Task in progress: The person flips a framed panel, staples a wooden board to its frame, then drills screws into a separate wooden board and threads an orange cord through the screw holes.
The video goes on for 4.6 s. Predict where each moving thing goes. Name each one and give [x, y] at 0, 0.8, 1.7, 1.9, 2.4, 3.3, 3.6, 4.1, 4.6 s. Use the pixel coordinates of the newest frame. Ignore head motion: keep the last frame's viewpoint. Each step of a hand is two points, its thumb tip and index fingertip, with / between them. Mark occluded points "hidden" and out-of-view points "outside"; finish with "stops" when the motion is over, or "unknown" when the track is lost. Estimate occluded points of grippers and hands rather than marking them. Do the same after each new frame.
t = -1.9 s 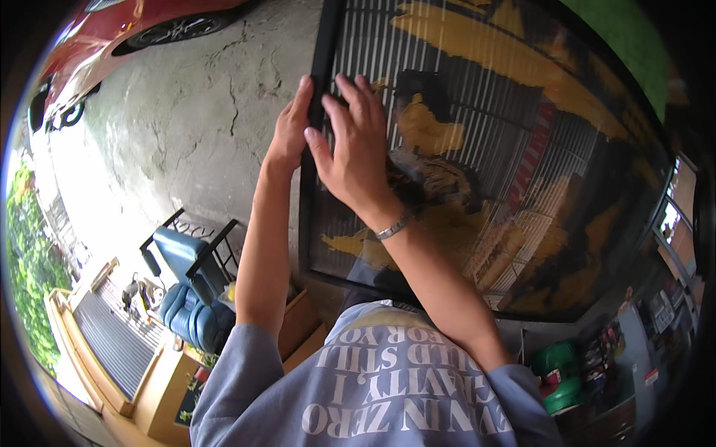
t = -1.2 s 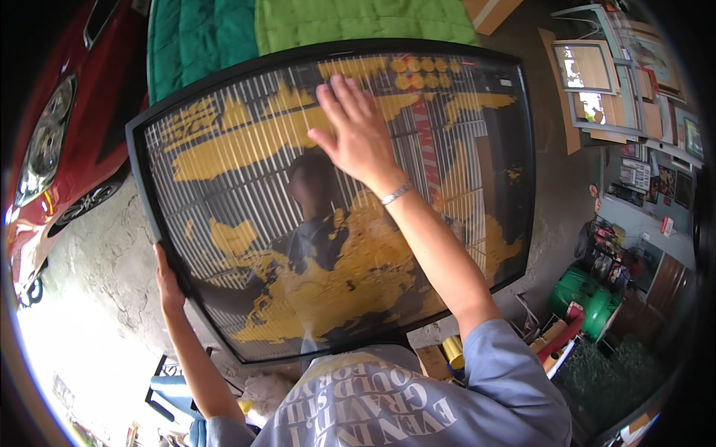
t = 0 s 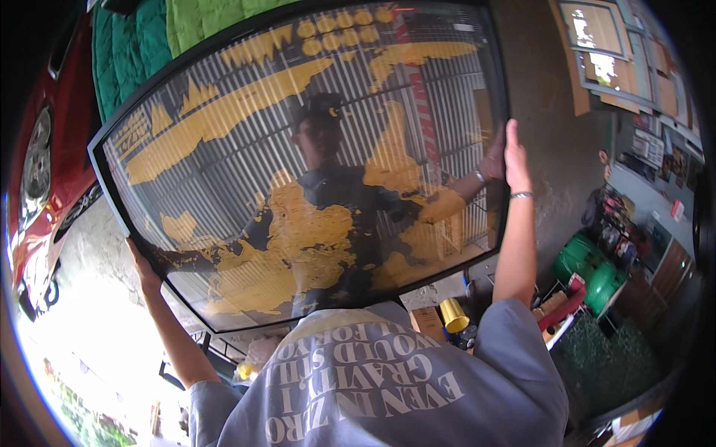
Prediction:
black-framed world map panel with wooden backing: [313, 168] [299, 170] [191, 14] [189, 21] hidden hidden hidden hidden hidden
left hand: [130, 239]/[149, 231] [130, 237]/[145, 229] [42, 237]/[42, 214] [47, 238]/[45, 219] unknown
right hand: [513, 120]/[501, 135] [526, 108]/[509, 115] [610, 46]/[589, 19] [606, 45]/[586, 19] [644, 65]/[624, 36] unknown

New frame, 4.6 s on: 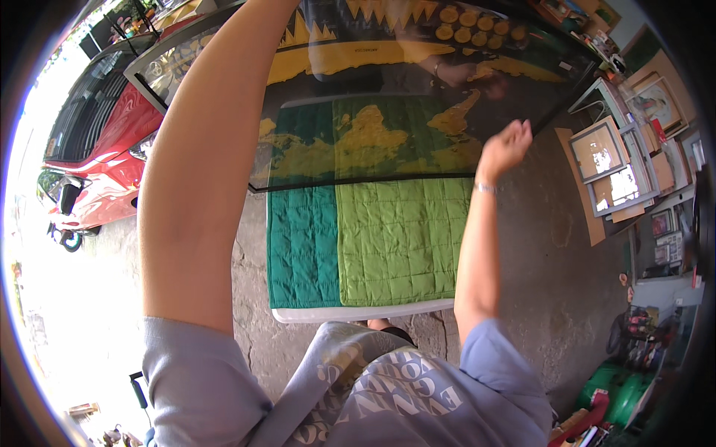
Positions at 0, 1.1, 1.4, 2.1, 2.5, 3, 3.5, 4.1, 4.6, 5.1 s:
black-framed world map panel with wooden backing: [369, 98] [383, 131] [387, 154] [376, 287] [379, 274] [376, 272] [375, 270] [374, 198] [384, 204] [421, 214]
left hand: outside [418, 73]/[352, 38] [431, 121]/[354, 67] [388, 377]/[386, 372] [287, 319]/[264, 313] [256, 320]/[244, 317] [253, 319]/[246, 320] [245, 250]/[233, 255] [246, 231]/[230, 225] [383, 266]/[387, 259]
right hand: [512, 122]/[516, 122] [407, 279]/[399, 264] [410, 307]/[400, 279] [441, 356]/[426, 354] [416, 354]/[411, 352] [472, 322]/[477, 329] [511, 270]/[522, 276] [492, 201]/[499, 211] [495, 232]/[499, 234] [319, 411]/[312, 414]

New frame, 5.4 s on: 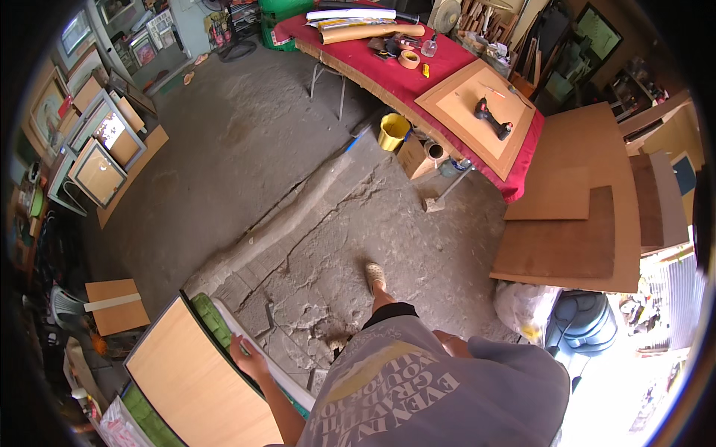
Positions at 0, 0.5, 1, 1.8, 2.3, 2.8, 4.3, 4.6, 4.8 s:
red staple gun: [407, 44] [407, 44] [407, 44] hidden hidden [304, 141] [144, 354] [132, 363] [131, 363]
left hand: [244, 340]/[242, 337] [342, 323]/[341, 329] [313, 241]/[315, 246] [393, 214]/[396, 222] [393, 219]/[393, 223] [359, 290]/[362, 291] [145, 374]/[149, 380] [139, 379]/[141, 386] [139, 379]/[140, 385]
right hand: [437, 343]/[440, 340] [420, 225]/[424, 226] [406, 121]/[409, 116] [406, 60]/[402, 56] [357, 76]/[353, 72] [306, 140]/[300, 146] [145, 356]/[149, 354] [130, 371]/[134, 367] [131, 372]/[134, 368]

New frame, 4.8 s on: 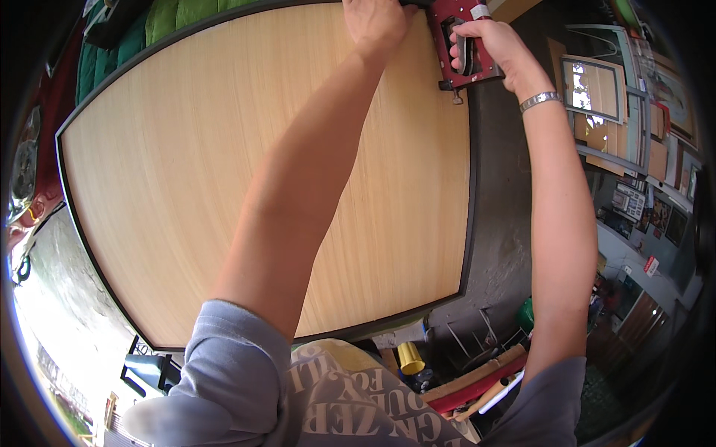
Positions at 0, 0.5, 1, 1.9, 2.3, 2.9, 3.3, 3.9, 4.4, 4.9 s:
red staple gun: [464, 42] [461, 57] [369, 24] [254, 37] [255, 122] [278, 253] [289, 229] [245, 264] [181, 294] [165, 305]
left hand: [414, 6]/outside [411, 12]/outside [330, 3]/outside [249, 19]/[253, 6] [247, 26]/outside [211, 324]/[210, 313] [211, 376]/[213, 376] [156, 360]/[161, 359] [90, 293]/[90, 287] [86, 240]/[84, 221]
right hand: [454, 26]/[452, 37] [449, 55]/[445, 58] [354, 17]/[356, 28] [249, 37]/[255, 44] [266, 127]/[273, 132] [280, 232]/[285, 230] [287, 211]/[290, 217] [249, 251]/[255, 242] [204, 274]/[205, 276] [200, 290]/[206, 288]

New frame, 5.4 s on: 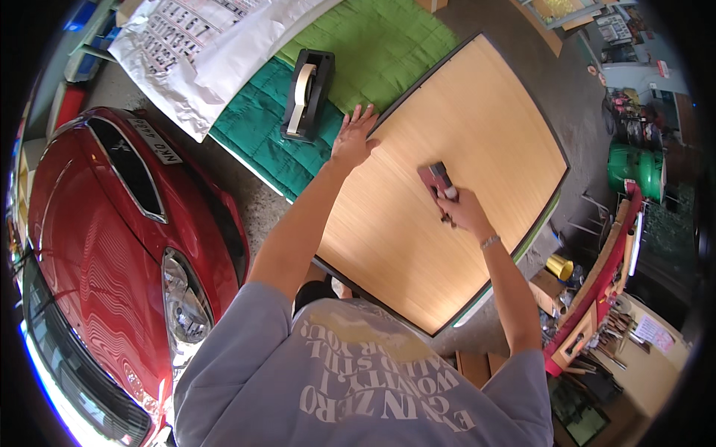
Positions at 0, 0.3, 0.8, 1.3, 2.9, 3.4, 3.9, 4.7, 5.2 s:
red staple gun: [439, 190] [407, 142] [410, 143] [377, 181] [322, 246] [310, 248] [403, 284] [444, 318] [447, 325]
left hand: [377, 143]/[377, 115] [378, 147]/[380, 122] [378, 146]/[380, 122] [347, 180]/[348, 156] [288, 228]/[294, 217] [283, 223]/[291, 219] [274, 222]/[292, 227] [403, 298]/[418, 292] [410, 299]/[424, 291]
right hand: [439, 201]/[442, 205] [414, 155]/[416, 155] [419, 159]/[420, 156] [388, 199]/[390, 192] [331, 263]/[338, 251] [321, 268]/[327, 257] [401, 300]/[406, 290] [456, 319]/[453, 313] [464, 322]/[459, 318]

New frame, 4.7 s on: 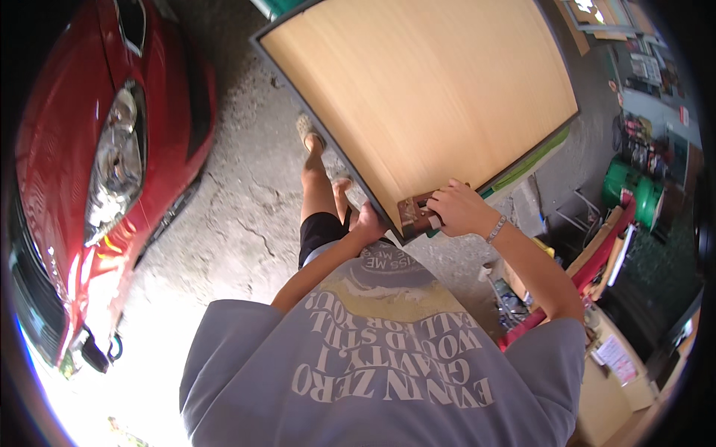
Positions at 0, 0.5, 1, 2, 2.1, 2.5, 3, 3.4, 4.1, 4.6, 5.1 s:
red staple gun: [423, 215] [425, 230] [412, 197] [369, 140] [371, 142] [369, 113] [339, 87] [317, 39] [316, 47] [284, 59] [383, 181]
left hand: [373, 194]/[392, 192] [381, 197]/[401, 191] [367, 170]/[386, 165] [329, 125]/[349, 118] [335, 129]/[352, 121] [324, 120]/[346, 116] [319, 103]/[336, 97] [279, 68]/[305, 61] [267, 53]/[291, 48] [266, 51]/[284, 46] [243, 136]/[244, 146]
right hand: [439, 219]/[436, 211] [448, 230]/[441, 223] [438, 195]/[426, 188] [397, 134]/[389, 129] [400, 133]/[392, 129] [397, 106]/[384, 101] [368, 77]/[363, 73] [340, 28]/[334, 27] [329, 55]/[330, 48] [286, 70]/[306, 76] [383, 208]/[392, 213]

